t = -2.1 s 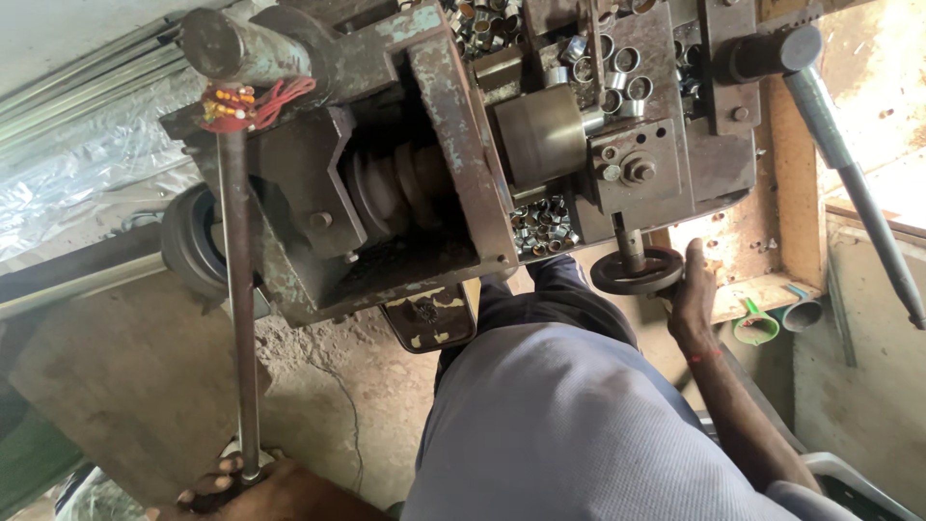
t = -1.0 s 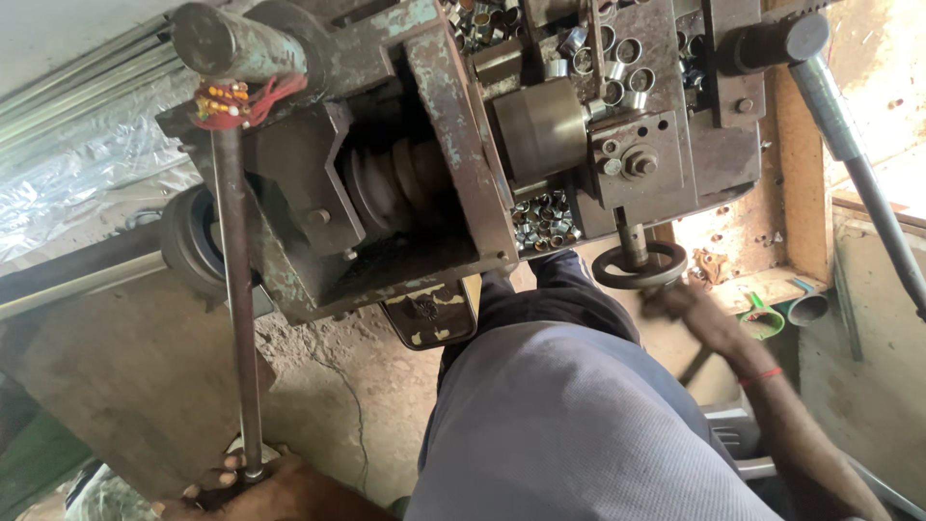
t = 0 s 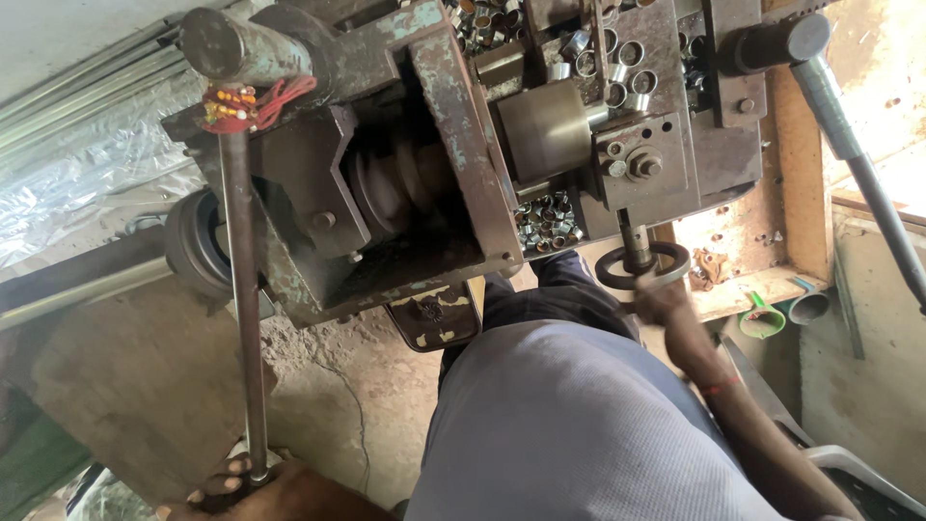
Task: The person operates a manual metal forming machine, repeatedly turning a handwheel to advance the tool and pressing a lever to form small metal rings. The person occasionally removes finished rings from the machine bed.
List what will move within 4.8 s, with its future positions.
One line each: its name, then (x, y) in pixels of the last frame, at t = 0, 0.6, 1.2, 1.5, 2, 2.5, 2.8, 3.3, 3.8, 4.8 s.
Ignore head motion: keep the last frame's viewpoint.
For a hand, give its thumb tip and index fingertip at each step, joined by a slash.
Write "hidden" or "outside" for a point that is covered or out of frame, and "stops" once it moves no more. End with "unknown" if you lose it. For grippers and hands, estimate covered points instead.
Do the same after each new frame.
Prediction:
left hand: (215, 469)/(166, 509) (231, 478)/(171, 510) (234, 473)/(174, 512) (230, 479)/(176, 514) (219, 463)/(176, 505) (237, 473)/(172, 510) (229, 475)/(169, 507) (234, 472)/(174, 506) (245, 469)/(190, 516) (235, 480)/(170, 510)
right hand: (646, 276)/(627, 288) (717, 228)/(657, 244) (672, 279)/(657, 278) (642, 276)/(628, 265) (658, 271)/(653, 257) (716, 241)/(665, 250) (719, 236)/(661, 250) (600, 287)/(596, 285) (606, 284)/(604, 276) (713, 241)/(663, 249)

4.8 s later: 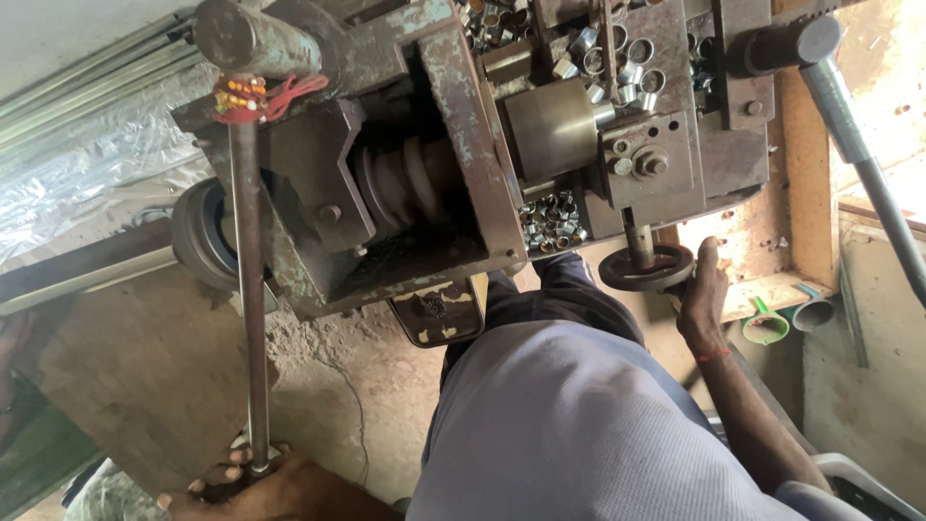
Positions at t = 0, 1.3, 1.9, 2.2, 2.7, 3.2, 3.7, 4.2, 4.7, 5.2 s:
right hand: (716, 242)/(665, 249) (627, 281)/(616, 277) (627, 276)/(620, 271) (698, 250)/(658, 260) (718, 233)/(660, 249) (610, 282)/(609, 284) (622, 285)/(614, 271) (665, 279)/(652, 276) (713, 243)/(662, 251) (705, 246)/(659, 258)

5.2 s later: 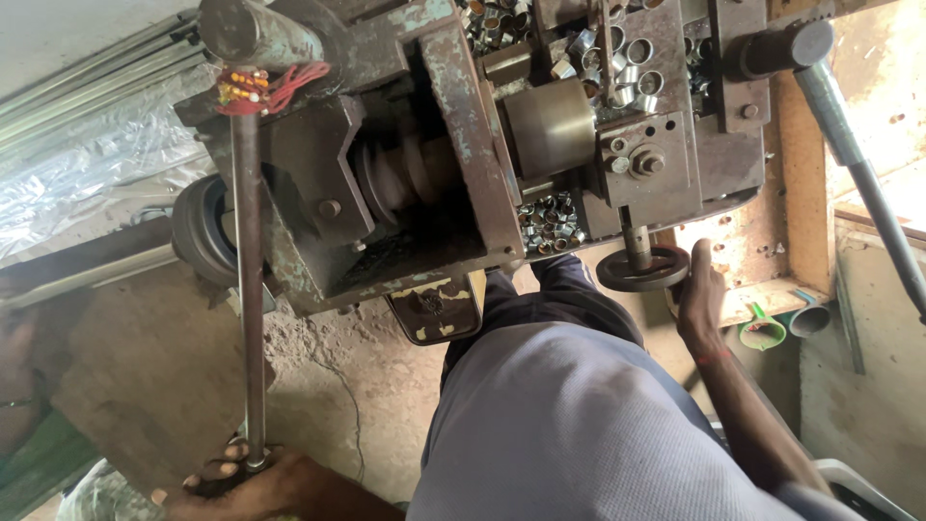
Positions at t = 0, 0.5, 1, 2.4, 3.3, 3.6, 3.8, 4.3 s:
right hand: (701, 247)/(656, 260) (658, 293)/(649, 298) (619, 287)/(615, 277) (638, 280)/(634, 275) (606, 296)/(614, 301) (640, 276)/(633, 265) (652, 278)/(631, 292) (718, 237)/(662, 254)

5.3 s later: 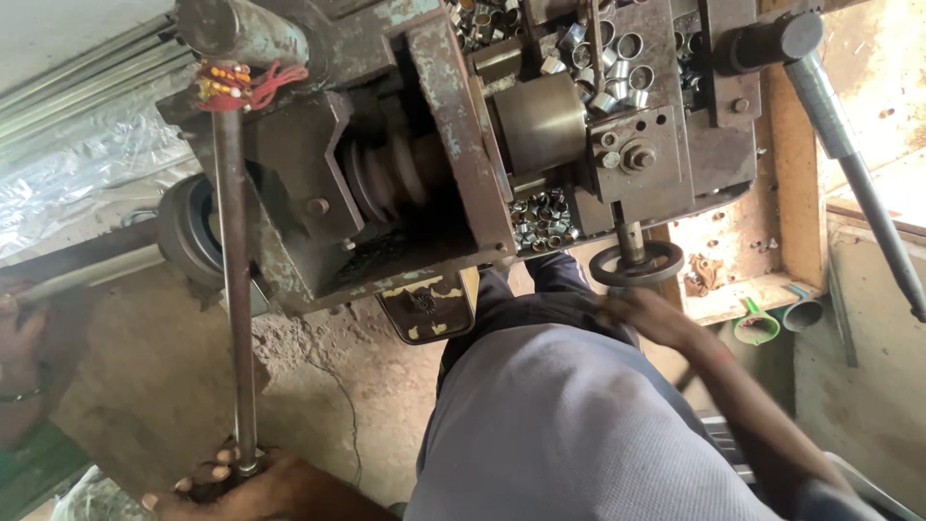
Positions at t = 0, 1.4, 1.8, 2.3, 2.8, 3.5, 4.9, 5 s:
right hand: (622, 303)/(606, 297) (715, 233)/(655, 250) (712, 227)/(653, 244) (636, 268)/(634, 259) (632, 264)/(626, 258) (655, 267)/(634, 270) (627, 290)/(612, 297) (604, 276)/(599, 285)

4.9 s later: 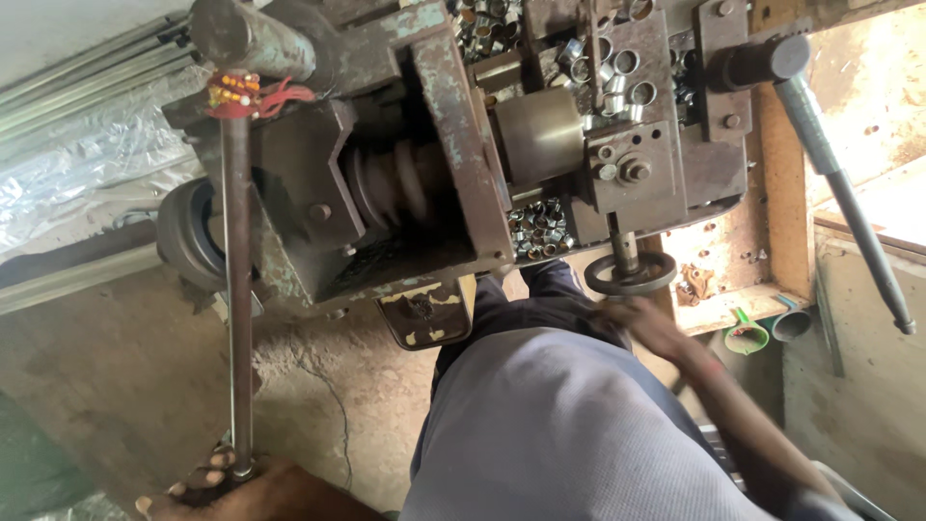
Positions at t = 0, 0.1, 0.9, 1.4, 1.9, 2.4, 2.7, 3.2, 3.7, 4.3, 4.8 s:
long steel lever: (240, 282) (228, 277) (234, 277) (257, 267) (254, 288) (252, 290) (238, 302) (247, 297) (187, 265) (228, 270) (250, 288)
round metal handwheel: (629, 274) (623, 271) (598, 253) (592, 259) stops
small shiny metal ring: hidden hidden hidden hidden hidden hidden (655, 173) (664, 178) (875, 282) (851, 254) hidden
left hand: (209, 478)/(156, 499) (196, 477)/(154, 490) (271, 427)/(286, 411) (312, 394)/(322, 385) (315, 405)/(312, 380) (312, 399)/(321, 384) (304, 410)/(318, 390) (317, 405)/(325, 388) (264, 345)/(202, 335) (317, 376)/(253, 357) (343, 420)/(289, 394)
right hand: (617, 299)/(603, 306) (594, 286)/(589, 294) (602, 264)/(603, 240) (624, 275)/(651, 292) (634, 119)/(638, 85) (619, 95)/(625, 73) (657, 181)/(670, 160) (670, 182)/(686, 158) (868, 290)/(891, 272) (849, 262)/(858, 238) (795, 130)/(812, 103)

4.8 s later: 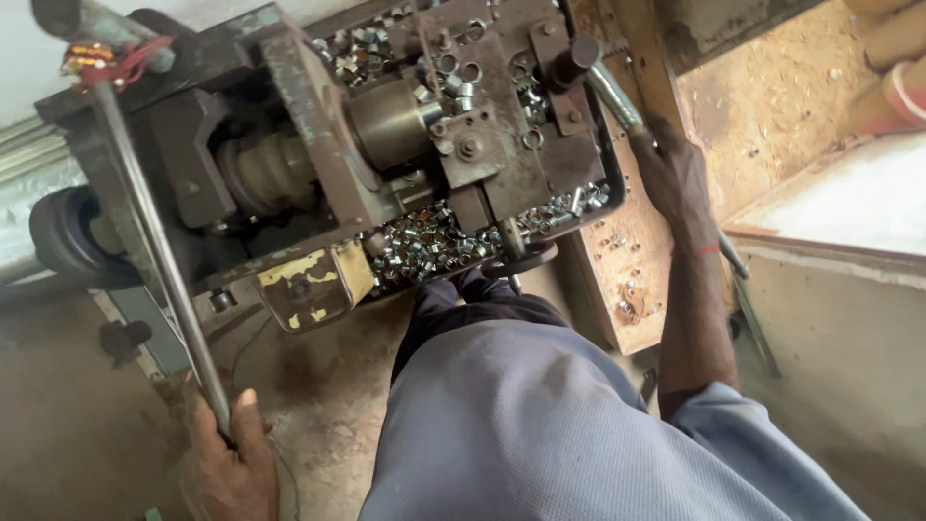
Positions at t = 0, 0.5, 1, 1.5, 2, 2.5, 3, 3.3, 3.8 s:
long steel lever: (164, 263) (172, 272) (187, 262) (192, 265) (193, 265) (194, 268) (198, 267) (202, 269) (207, 262)
bunch of small metal rings: (453, 82) (453, 82) (437, 94) (424, 97) hidden hidden hidden hidden hidden
left hand: (247, 394)/(196, 371) (247, 392)/(232, 384) (270, 379)/(269, 373) (272, 378)/(273, 375) (273, 380)/(273, 378) (277, 383)/(276, 377) stops
right hand: (638, 126)/(652, 108) (519, 168)/(533, 116) (489, 121)/(464, 34) (448, 107)/(443, 99) (447, 94)/(440, 104) (427, 98)/(414, 97) (427, 90)/(413, 90) (452, 75)/(448, 67) (439, 261)/(430, 250)

